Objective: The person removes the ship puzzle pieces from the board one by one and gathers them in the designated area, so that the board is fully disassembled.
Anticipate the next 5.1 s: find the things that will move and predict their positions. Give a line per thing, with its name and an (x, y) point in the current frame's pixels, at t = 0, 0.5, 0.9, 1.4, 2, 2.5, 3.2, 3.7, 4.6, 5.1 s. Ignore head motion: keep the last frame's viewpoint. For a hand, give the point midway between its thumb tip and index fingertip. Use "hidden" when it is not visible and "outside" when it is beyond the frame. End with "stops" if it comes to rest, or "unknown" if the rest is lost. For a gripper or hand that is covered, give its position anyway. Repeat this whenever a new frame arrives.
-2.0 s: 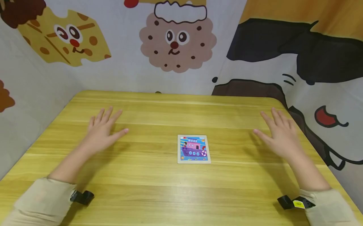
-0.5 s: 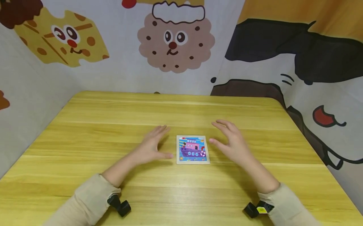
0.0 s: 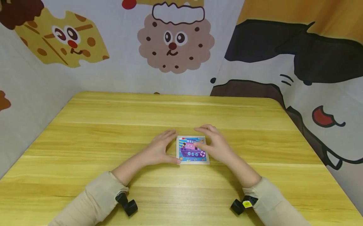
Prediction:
right hand: (195, 137) (185, 140) (183, 142) stops

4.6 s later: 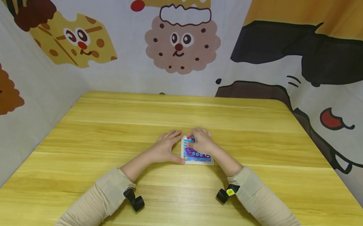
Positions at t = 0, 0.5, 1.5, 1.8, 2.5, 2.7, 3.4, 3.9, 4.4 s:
blue-and-white striped puzzle piece with red spot: (187, 141) (188, 141) (188, 141) (188, 141) (191, 139) (196, 138) (216, 135) stops
right hand: (188, 142) (188, 142) (188, 141) (188, 141) (193, 137) (198, 136) (218, 134) stops

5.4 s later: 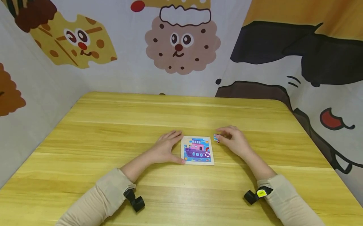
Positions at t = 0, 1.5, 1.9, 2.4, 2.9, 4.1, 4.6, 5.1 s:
right hand: (217, 134) (197, 143) (195, 143) (194, 144) (194, 144) (196, 142) (197, 141) (200, 139)

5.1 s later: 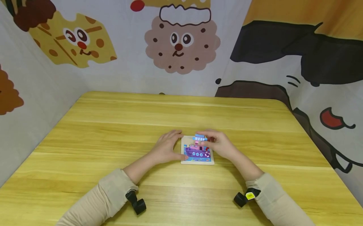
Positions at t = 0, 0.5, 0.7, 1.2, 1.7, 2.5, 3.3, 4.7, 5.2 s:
puzzle piece with ship cabin windows: (200, 138) (212, 138) (217, 138) (228, 134) (231, 136) stops
right hand: (200, 139) (212, 139) (218, 138) (229, 134) (231, 135) (231, 136) (231, 135) (222, 136) (213, 139)

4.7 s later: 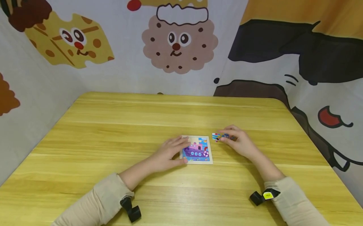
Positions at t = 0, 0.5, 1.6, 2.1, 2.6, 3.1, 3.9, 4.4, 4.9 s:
blue sky-and-clouds puzzle piece: (203, 141) (203, 141) (203, 141) (203, 141) (203, 140) (203, 140) (204, 139) (213, 140) (225, 137)
right hand: (221, 136) (211, 139) (202, 143) (201, 142) (201, 141) (203, 141) (204, 139) (213, 139) (227, 136)

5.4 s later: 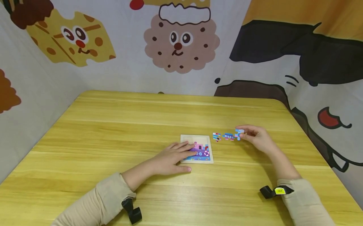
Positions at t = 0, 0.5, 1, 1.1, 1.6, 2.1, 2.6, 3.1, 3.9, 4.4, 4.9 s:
right hand: (240, 132) (242, 135) (241, 136) (241, 136) (241, 136) (242, 134) (238, 131) (232, 133) (213, 141) (199, 145) (192, 148)

